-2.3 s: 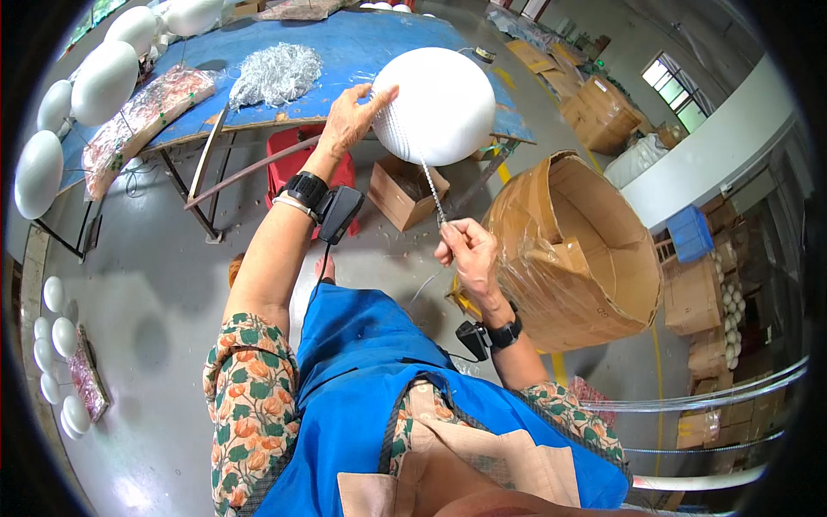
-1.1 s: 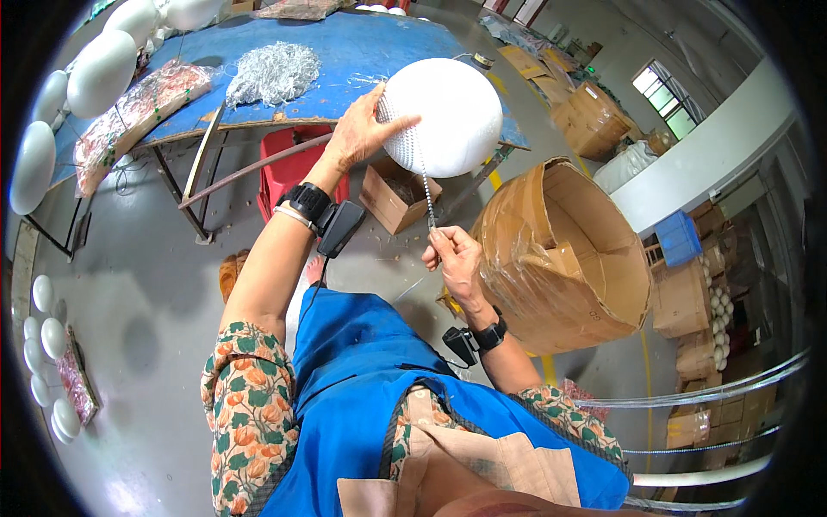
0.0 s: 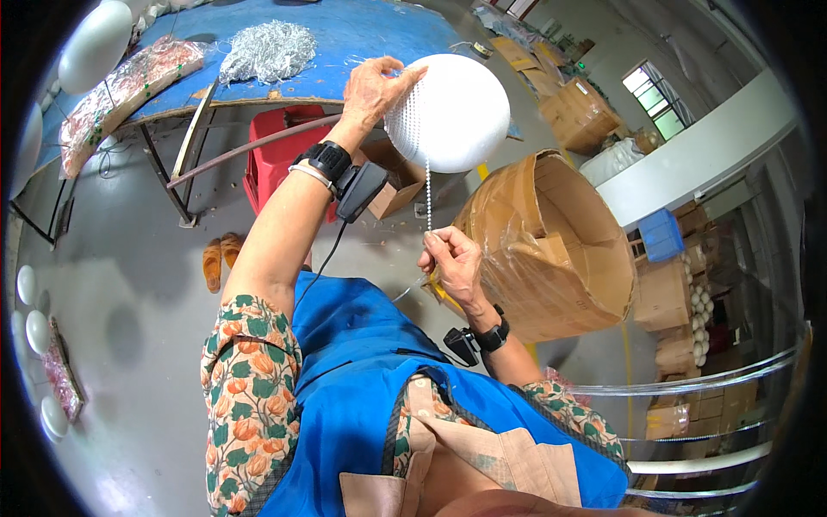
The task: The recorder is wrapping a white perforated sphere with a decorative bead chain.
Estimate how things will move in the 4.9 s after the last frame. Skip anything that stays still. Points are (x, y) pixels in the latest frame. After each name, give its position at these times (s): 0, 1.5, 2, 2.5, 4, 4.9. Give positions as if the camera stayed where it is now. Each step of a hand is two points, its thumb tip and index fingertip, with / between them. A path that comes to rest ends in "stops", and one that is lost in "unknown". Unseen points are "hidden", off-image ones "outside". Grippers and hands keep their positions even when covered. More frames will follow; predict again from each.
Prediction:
white sphere: (448, 112) (457, 113) (459, 111) (460, 105) (452, 95) (453, 94)
silver bead chain: (429, 196) (433, 196) (434, 182) (432, 185) (441, 181) (451, 185)
left hand: (424, 71)/(397, 69) (435, 98)/(404, 78) (427, 75)/(397, 70) (425, 82)/(405, 78) (408, 60)/(382, 59) (407, 60)/(389, 69)
right hand: (431, 238)/(425, 245) (434, 230)/(427, 234) (435, 203)/(427, 209) (434, 215)/(427, 219) (449, 215)/(441, 219) (463, 232)/(456, 231)

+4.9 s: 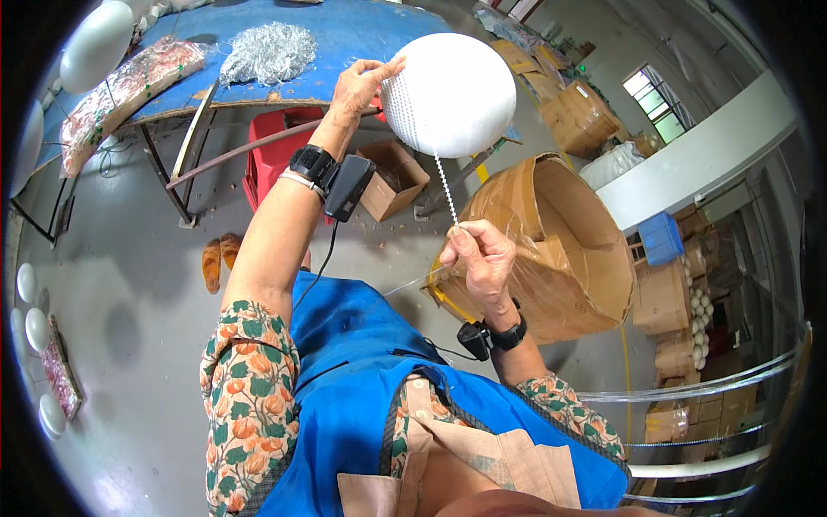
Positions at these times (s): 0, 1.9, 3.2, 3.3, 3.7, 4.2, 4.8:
left hand: (402, 62)/(384, 70) (409, 84)/(382, 73) (412, 83)/(367, 62) (414, 80)/(366, 58) (420, 81)/(382, 61) (425, 86)/(400, 83) (420, 72)/(387, 63)
right hand: (458, 234)/(450, 233) (453, 203)/(446, 208) (456, 219)/(448, 222) (466, 228)/(457, 233) unknown

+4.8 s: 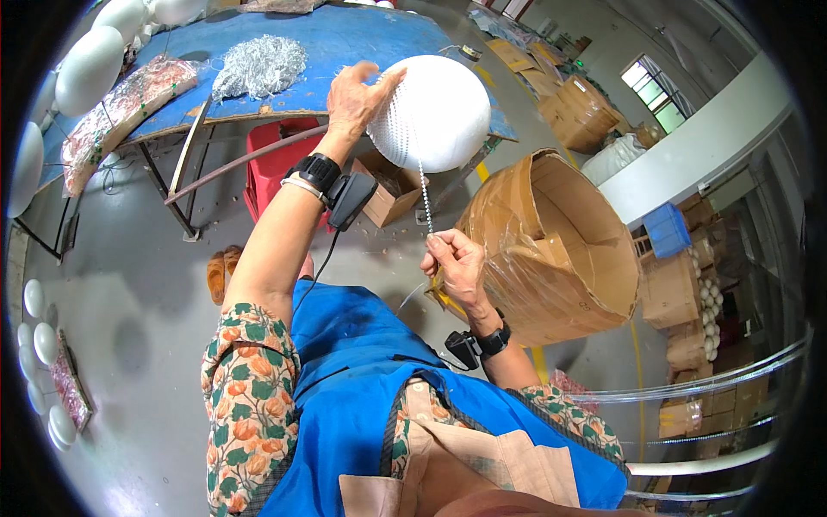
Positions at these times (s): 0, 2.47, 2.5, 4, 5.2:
white sphere: (429, 114) (447, 125) (447, 124) (439, 112) (436, 105)
left hand: (403, 77)/(372, 70) (416, 104)/(400, 94) (421, 109)/(402, 95) (395, 66)/(383, 81) (396, 67)/(377, 76)

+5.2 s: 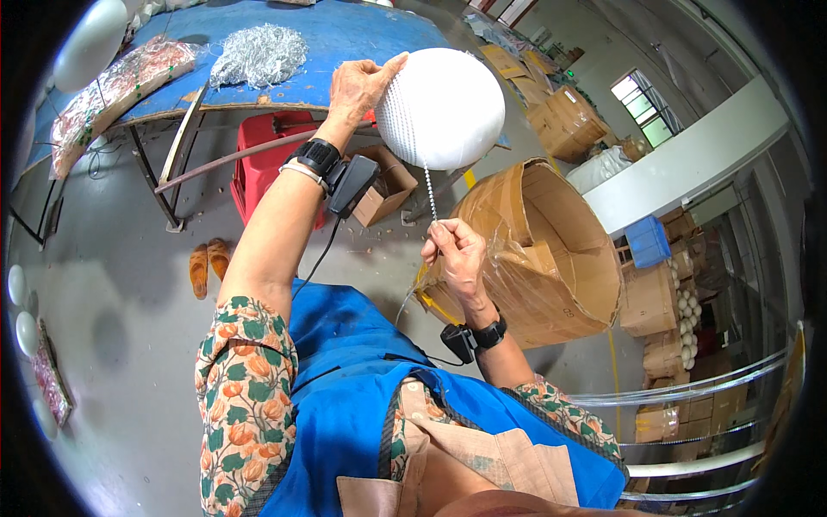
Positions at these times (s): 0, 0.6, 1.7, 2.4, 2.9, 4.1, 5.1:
silver bead chain: (430, 193) (446, 194) (437, 188) (435, 189) (439, 186) (432, 195) (462, 209)
left hand: (406, 67)/(382, 74) (402, 76)/(380, 72) (413, 89)/(385, 75) (404, 68)/(378, 69) (419, 93)/(386, 85) (413, 95)/(378, 71) (413, 74)/(381, 76)
right hand: (438, 228)/(428, 232) (461, 240)/(453, 242) (449, 223)/(441, 226) (447, 225)/(438, 229) (449, 218)/(441, 223) (442, 231)/(434, 236) (477, 265)/(469, 265)

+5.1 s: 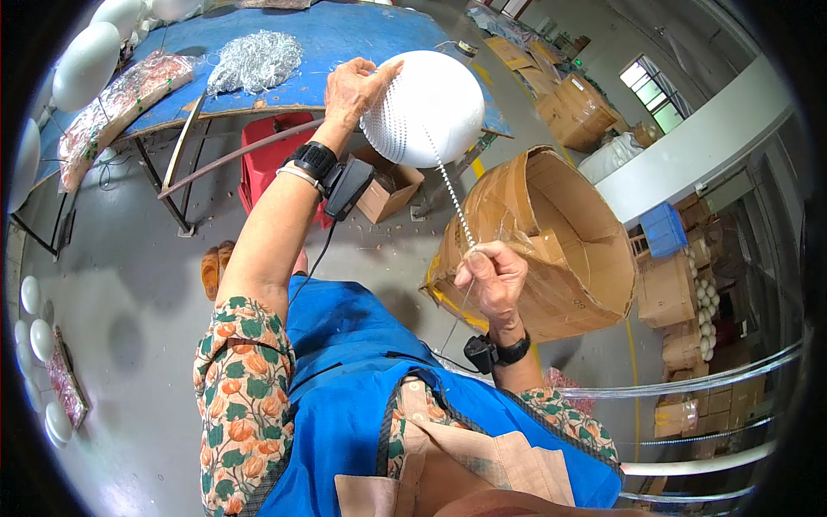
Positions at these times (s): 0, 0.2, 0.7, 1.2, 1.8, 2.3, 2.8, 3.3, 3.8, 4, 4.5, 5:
white sphere: (423, 109) (423, 107) (424, 108) (424, 113) (429, 118) (429, 112) (434, 121) (434, 118) (435, 121) (434, 121) (431, 114) (432, 113)
silver bead chain: (454, 199) (450, 202) (423, 200) (428, 196) (423, 194) (424, 189) (424, 172) (424, 184) (422, 179) (422, 182) (425, 188) (432, 192)
left hand: (400, 67)/(371, 72) (399, 65)/(371, 69) (406, 95)/(371, 71) (400, 76)/(373, 64) (412, 101)/(382, 79) (418, 93)/(377, 65) (420, 83)/(390, 70) (421, 84)/(392, 69) (385, 70)/(392, 74) (400, 84)/(393, 79) (403, 92)/(403, 68) (405, 90)/(398, 64)
right hand: (471, 256)/(464, 256) (467, 256)/(460, 257) (432, 251)/(425, 253) (434, 235)/(425, 239) (426, 223)/(419, 226) (425, 219)/(418, 223) (428, 196)/(419, 200) (425, 207)/(418, 212) (424, 201)/(415, 207) (425, 202)/(416, 208) (431, 224)/(423, 230) (436, 228)/(428, 231)

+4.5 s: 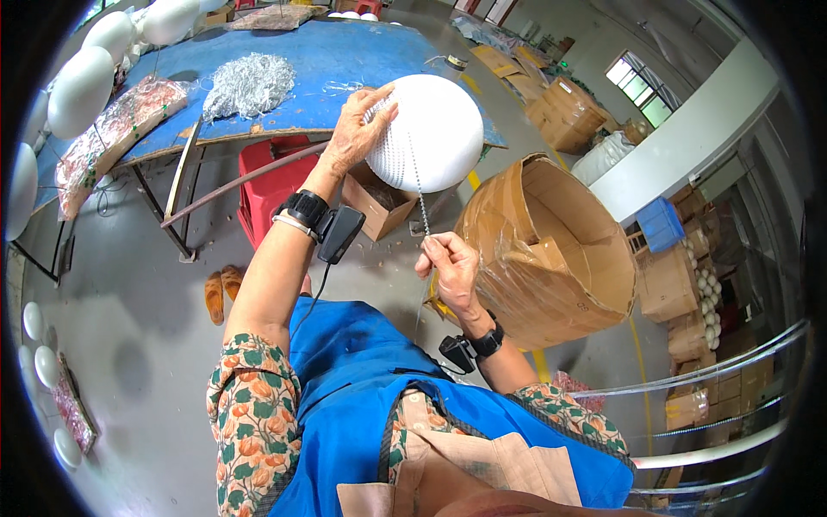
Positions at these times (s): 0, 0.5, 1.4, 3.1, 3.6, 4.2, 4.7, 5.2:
left hand: (395, 113)/(393, 89) (397, 110)/(389, 85) (406, 123)/(380, 95) (396, 90)/(380, 98) (397, 90)/(382, 95) (391, 88)/(363, 80) (397, 95)/(382, 99) (387, 83)/(359, 80)
right hand: (431, 241)/(423, 247) (436, 245)/(429, 248) (430, 224)/(421, 228) (426, 246)/(419, 249) (425, 245)/(419, 250) (431, 253)/(424, 254) (434, 235)/(426, 238) unknown

